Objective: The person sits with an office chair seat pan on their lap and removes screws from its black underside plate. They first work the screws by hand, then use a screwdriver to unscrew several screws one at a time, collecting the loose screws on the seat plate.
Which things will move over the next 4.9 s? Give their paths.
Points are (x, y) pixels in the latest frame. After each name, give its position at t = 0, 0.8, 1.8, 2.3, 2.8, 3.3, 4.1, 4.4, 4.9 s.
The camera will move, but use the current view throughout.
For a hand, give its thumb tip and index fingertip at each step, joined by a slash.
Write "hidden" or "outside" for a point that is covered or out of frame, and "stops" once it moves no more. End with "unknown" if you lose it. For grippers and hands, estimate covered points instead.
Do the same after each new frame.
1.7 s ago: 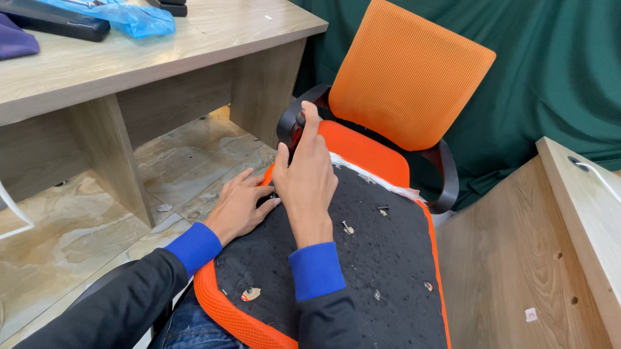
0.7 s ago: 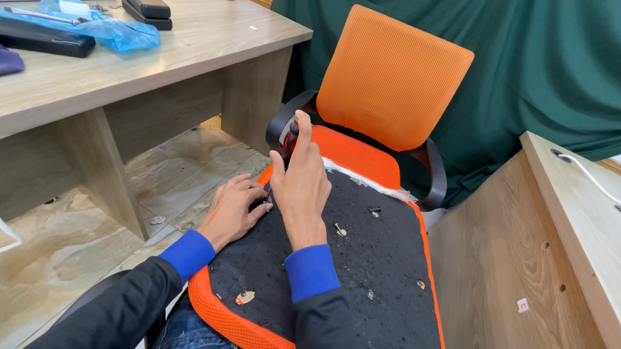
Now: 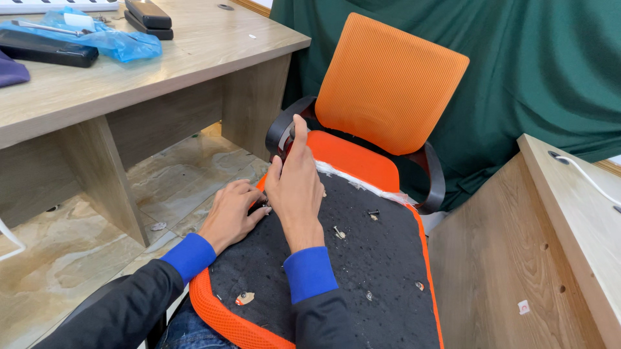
right hand: (274, 157)/(300, 114) (280, 164)/(308, 120) (276, 155)/(303, 121) (273, 160)/(296, 121) (278, 158)/(306, 118) (278, 161)/(309, 123) (276, 160)/(305, 121) (274, 160)/(302, 121) (275, 159)/(304, 113)

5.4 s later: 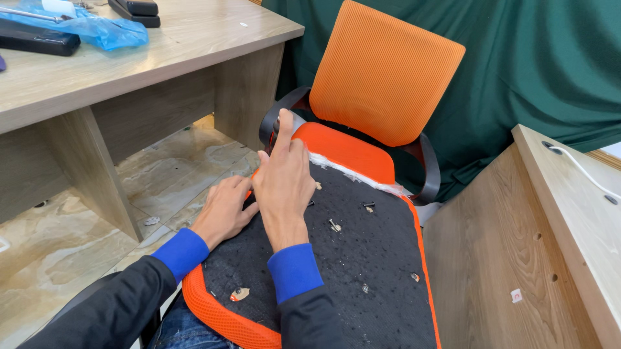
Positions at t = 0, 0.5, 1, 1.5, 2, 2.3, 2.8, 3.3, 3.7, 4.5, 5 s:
left hand: (262, 203)/(254, 186) (261, 206)/(253, 194) (262, 206)/(253, 194) (261, 206)/(253, 189) (262, 207)/(253, 194) (261, 206)/(253, 194) (272, 218)/(260, 184) stops

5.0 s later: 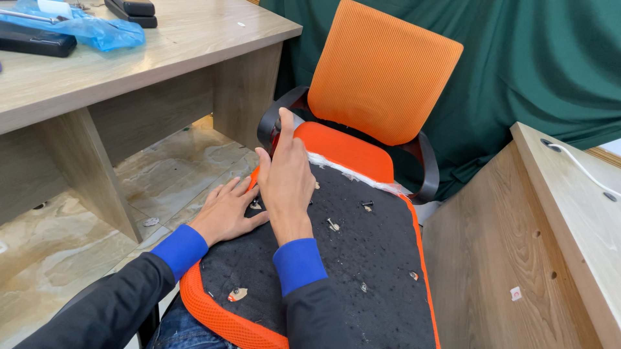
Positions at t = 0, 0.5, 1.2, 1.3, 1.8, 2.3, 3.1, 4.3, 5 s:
right hand: (262, 151)/(288, 111) (257, 157)/(274, 109) (265, 158)/(287, 112) (262, 154)/(288, 113) (259, 152)/(280, 106) (258, 157)/(277, 110) (263, 154)/(291, 115) (260, 154)/(274, 108) (257, 158)/(272, 112)

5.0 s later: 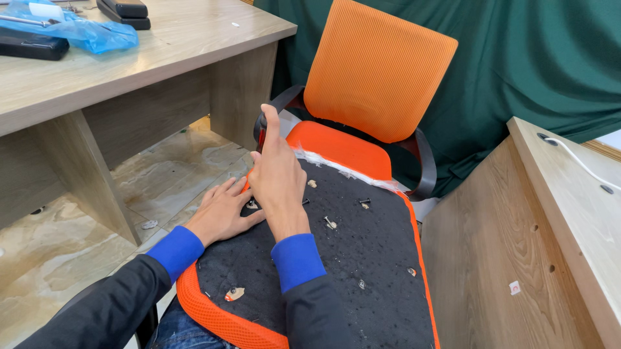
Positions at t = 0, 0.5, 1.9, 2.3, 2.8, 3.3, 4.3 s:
left hand: (266, 216)/(259, 186) (260, 217)/(258, 187) (264, 216)/(259, 188) (267, 215)/(259, 186) (263, 214)/(259, 187) (264, 214)/(258, 186) (257, 202)/(254, 189)
right hand: (255, 158)/(269, 111) (247, 151)/(264, 108) (254, 151)/(277, 108) (262, 157)/(285, 114) (246, 149)/(265, 107) (257, 157)/(282, 110) (251, 150)/(273, 105)

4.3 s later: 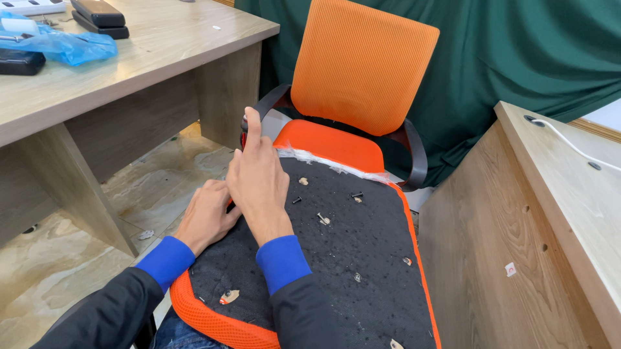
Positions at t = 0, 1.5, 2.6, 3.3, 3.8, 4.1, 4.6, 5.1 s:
left hand: (246, 205)/(241, 192) (247, 208)/(244, 192) (245, 209)/(241, 195) (244, 210)/(239, 197) (221, 203)/(236, 199) stops

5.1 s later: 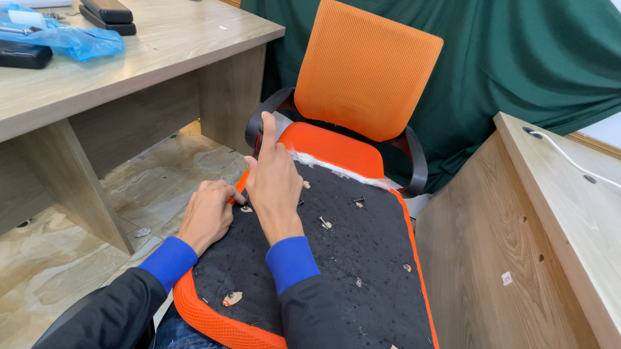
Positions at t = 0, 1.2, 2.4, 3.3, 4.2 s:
right hand: (248, 160)/(270, 115) (245, 156)/(266, 113) (247, 170)/(267, 120) (256, 158)/(284, 118) (239, 167)/(256, 118)

